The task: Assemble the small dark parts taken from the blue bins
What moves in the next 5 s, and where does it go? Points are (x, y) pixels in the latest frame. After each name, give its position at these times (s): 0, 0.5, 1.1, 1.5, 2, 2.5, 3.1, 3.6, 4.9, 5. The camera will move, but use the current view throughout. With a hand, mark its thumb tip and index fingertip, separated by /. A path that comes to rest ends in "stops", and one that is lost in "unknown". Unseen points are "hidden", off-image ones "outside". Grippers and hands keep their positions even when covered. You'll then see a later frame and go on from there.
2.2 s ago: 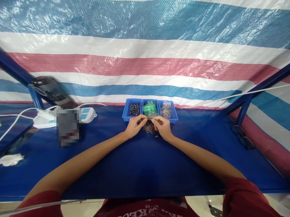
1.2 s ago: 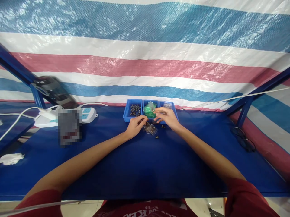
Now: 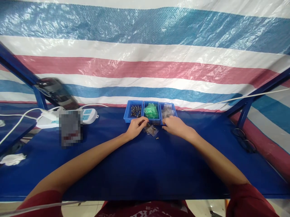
small dark metal-tipped part: (163, 127) (158, 124) (152, 123) stops
right hand: (164, 127)/(165, 126) (161, 129)/(160, 127) (154, 124)/(152, 124) stops

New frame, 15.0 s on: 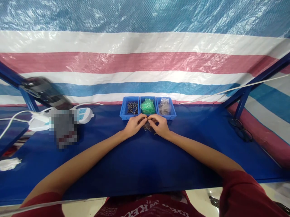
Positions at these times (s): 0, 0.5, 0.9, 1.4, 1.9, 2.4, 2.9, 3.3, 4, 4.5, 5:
right hand: (150, 120)/(148, 120) (150, 120)/(148, 119) (149, 120)/(147, 121) (148, 121)/(148, 123) (149, 120)/(149, 123) (149, 120)/(149, 124) (149, 120)/(149, 124) (149, 121)/(148, 123) (147, 123)/(150, 128) (147, 123)/(151, 128) (147, 121)/(146, 122)

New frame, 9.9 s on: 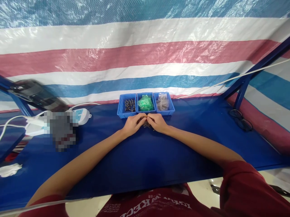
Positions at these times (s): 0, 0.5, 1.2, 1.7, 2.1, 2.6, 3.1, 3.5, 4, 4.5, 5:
right hand: (147, 118)/(150, 123) (147, 118)/(150, 124) (147, 117)/(146, 121) (148, 117)/(145, 119) (148, 117)/(147, 119) (149, 118)/(149, 122) (149, 119)/(149, 122) (149, 119)/(149, 122) (149, 119)/(149, 123) (149, 120)/(150, 124) (147, 119)/(147, 123)

